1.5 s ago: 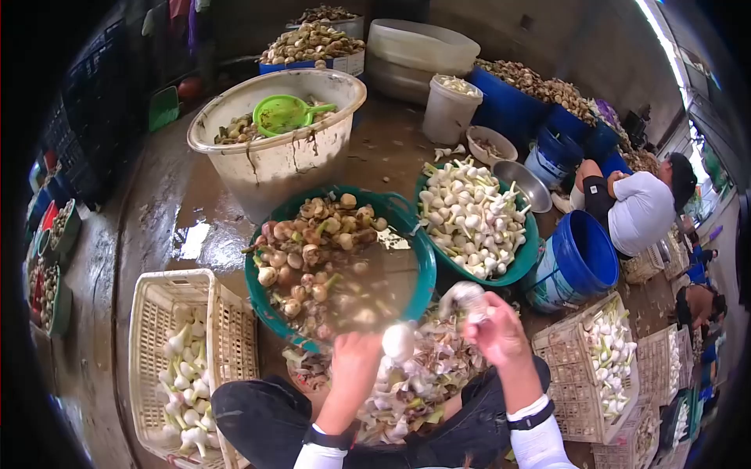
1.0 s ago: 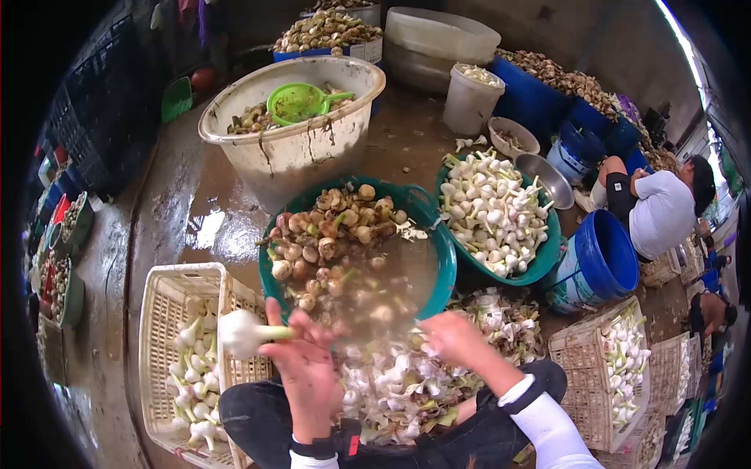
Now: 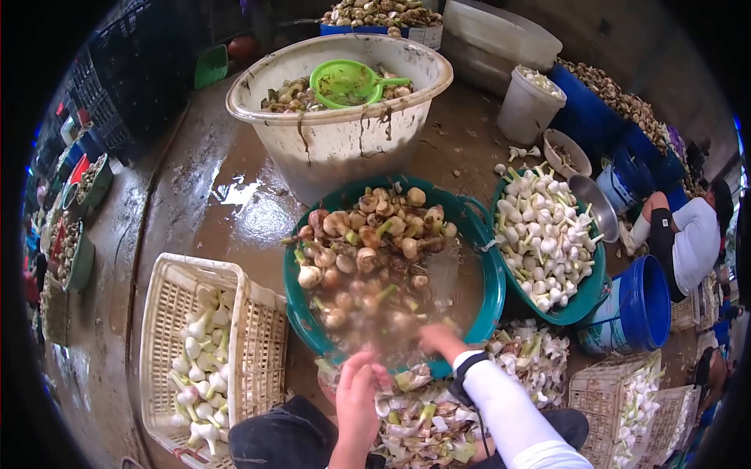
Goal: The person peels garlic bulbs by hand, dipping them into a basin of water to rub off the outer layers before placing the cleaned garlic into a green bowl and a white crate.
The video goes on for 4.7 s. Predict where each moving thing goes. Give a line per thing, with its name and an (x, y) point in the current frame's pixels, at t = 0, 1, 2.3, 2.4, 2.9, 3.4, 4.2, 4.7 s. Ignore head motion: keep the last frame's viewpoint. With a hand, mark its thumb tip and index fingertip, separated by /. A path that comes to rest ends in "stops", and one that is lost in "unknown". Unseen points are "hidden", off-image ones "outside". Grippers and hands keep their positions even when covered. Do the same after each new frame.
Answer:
garlic bulb: hidden (457, 405) (424, 418) (424, 408) (423, 416) (427, 399) hidden hidden
garlic bulb: hidden hidden hidden hidden hidden hidden (426, 336) (440, 386)
left hand: (368, 368)/(370, 355) (461, 423)/(459, 397) (423, 422)/(416, 379) (435, 418)/(419, 379) (424, 408)/(409, 390) (403, 385)/(411, 374) (425, 380)/(421, 348) (447, 402)/(450, 381)
right hand: (423, 343)/(423, 335) (469, 389)/(460, 385) (455, 416)/(446, 403) (457, 410)/(455, 391) (461, 427)/(450, 417) (508, 390)/(489, 398) (441, 345)/(439, 337) (450, 374)/(441, 367)

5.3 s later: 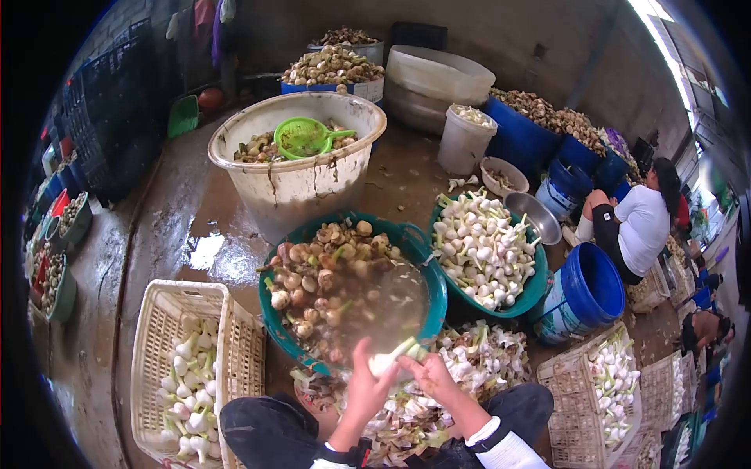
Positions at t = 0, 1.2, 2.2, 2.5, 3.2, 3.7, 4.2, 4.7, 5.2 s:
garlic bulb: (384, 363) (355, 353) hidden hidden hidden hidden hidden hidden hidden
garlic bulb: hidden hidden (385, 338) (399, 341) (375, 363) (382, 368) (349, 357) hidden hidden
left hand: (375, 356)/(376, 342) (338, 342)/(351, 338) (392, 358)/(378, 322) (400, 369)/(395, 339) (381, 365)/(370, 346) (373, 363)/(384, 353) (324, 342)/(342, 333) (365, 349)/(361, 327) (374, 351)/(367, 318)
right hand: (398, 361)/(394, 354) (407, 376)/(404, 372) (399, 327)/(394, 317) (400, 347)/(399, 342) (398, 360)/(389, 358) (428, 335)/(410, 339) (425, 393)/(430, 395) (344, 311)/(336, 299) (383, 323)/(382, 320)

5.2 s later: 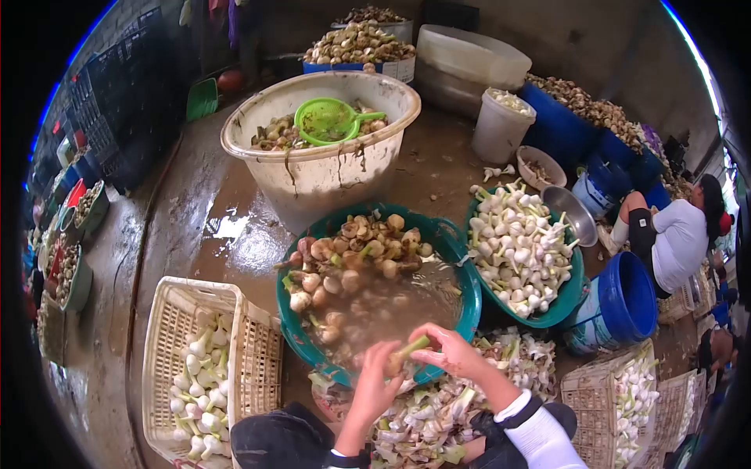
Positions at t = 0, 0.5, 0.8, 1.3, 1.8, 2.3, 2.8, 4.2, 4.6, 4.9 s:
garlic bulb: (395, 361) (417, 380) (410, 396) (401, 381) (383, 381) (435, 339) hidden hidden hidden hidden
garlic bulb: hidden hidden hidden hidden hidden hidden (390, 329) (410, 384) (407, 398) (389, 388)
left hand: (401, 376)/(395, 341) (422, 403)/(415, 369) (415, 399)/(396, 358) (399, 385)/(387, 369) (367, 372)/(381, 362) (397, 375)/(390, 357) (389, 366)/(381, 339) (409, 379)/(399, 367) (395, 378)/(398, 362) (366, 371)/(375, 358)
right hand: (414, 350)/(412, 344) (422, 377)/(415, 371) (426, 390)/(408, 382) (428, 379)/(419, 373) (454, 371)/(449, 382) (445, 341)/(432, 336) (400, 336)/(400, 323) (431, 390)/(423, 375) (461, 370)/(455, 382) (460, 397)/(460, 396)

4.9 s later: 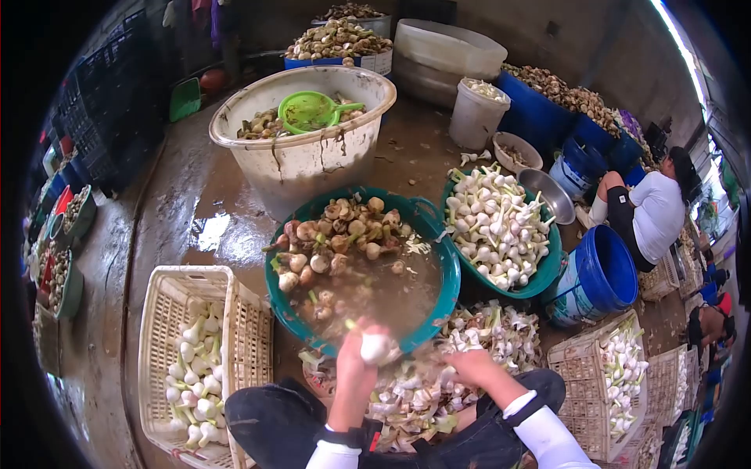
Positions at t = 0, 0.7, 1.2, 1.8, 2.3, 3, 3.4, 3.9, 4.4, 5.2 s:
garlic bulb: hidden (378, 305) (403, 338) (400, 349) (397, 350) (443, 377) (423, 359) (160, 337) hidden hidden
garlic bulb: hidden hidden hidden hidden hidden hidden hidden (386, 290) (392, 325) (399, 349)
left hand: (352, 329)/(360, 319) (356, 320)/(353, 300) (407, 356)/(402, 324) (397, 345)/(405, 327) (395, 339)/(398, 340) (450, 392)/(449, 373) (429, 369)/(419, 343) (268, 325)/(292, 299) (400, 342)/(388, 308) (381, 344)/(399, 337)
right hand: (444, 358)/(445, 359) (384, 315)/(388, 312) (413, 330)/(410, 322) (416, 345)/(410, 337) (425, 344)/(418, 341) (479, 308)/(478, 326) (456, 359)/(459, 345) (395, 290)/(390, 282) (396, 319)/(389, 316) (413, 348)/(406, 342)

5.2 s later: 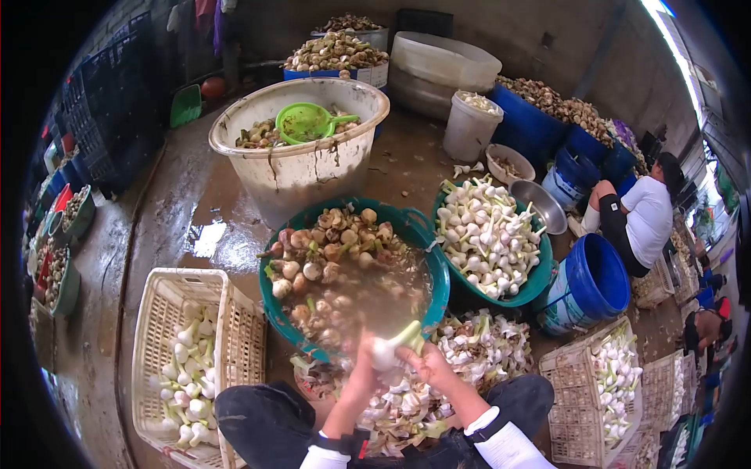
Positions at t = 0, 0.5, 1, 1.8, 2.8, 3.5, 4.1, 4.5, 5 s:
garlic bulb: (385, 352) (377, 352) (361, 338) hidden hidden hidden hidden hidden hidden
garlic bulb: hidden hidden hidden (373, 318) (378, 343) (371, 347) hidden hidden hidden
garlic bulb: hidden (417, 293) (417, 293) (417, 293) (417, 293) (417, 293) (422, 287) (394, 333) (398, 349)
left hand: (367, 346)/(385, 340) (370, 344)/(384, 340) (339, 326)/(349, 318) (364, 325)/(350, 304) (370, 341)/(377, 328) (353, 332)/(370, 333) (368, 329)/(368, 318) (383, 340)/(384, 309) (397, 362)/(396, 328)
right hand: (398, 350)/(392, 345) (422, 325)/(411, 328) (412, 362)/(412, 355) (377, 311)/(373, 309) (392, 344)/(395, 344) (432, 316)/(431, 331) (418, 276)/(430, 270) (393, 328)/(389, 312) (411, 337)/(401, 332)

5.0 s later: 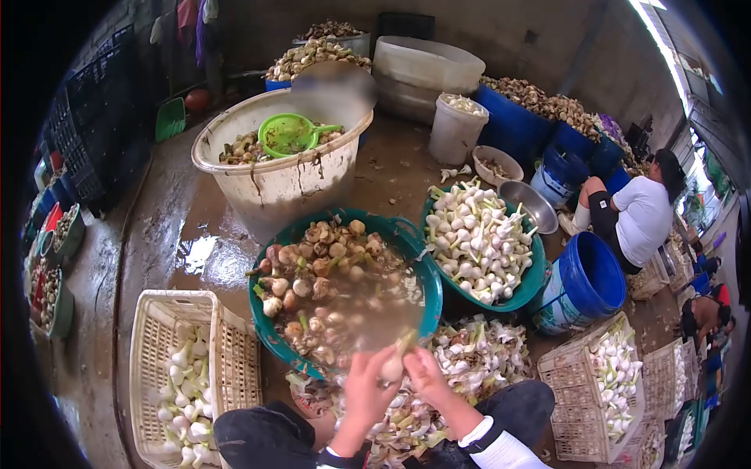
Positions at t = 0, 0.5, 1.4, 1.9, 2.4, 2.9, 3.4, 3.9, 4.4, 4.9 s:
garlic bulb: (393, 366) (377, 368) (383, 367) hidden hidden hidden hidden hidden hidden hidden
garlic bulb: hidden hidden hidden (386, 321) (391, 358) (395, 371) (378, 368) (369, 365) (372, 352) (381, 357)
left hand: (392, 381)/(389, 347) (366, 360)/(377, 350) (367, 354)/(367, 343) (368, 351)/(361, 338) (395, 377)/(387, 345) (399, 386)/(389, 344) (380, 366)/(372, 344) (377, 368)/(366, 351) (357, 352)/(361, 346) (368, 358)/(369, 359)
right hand: (405, 355)/(395, 349) (397, 367)/(391, 363) (395, 360)/(385, 351) (383, 318)/(388, 310) (395, 353)/(387, 345) (411, 359)/(394, 347) (401, 364)/(395, 365) (398, 363)/(384, 351) (405, 369)/(400, 364) (400, 356)/(404, 352)

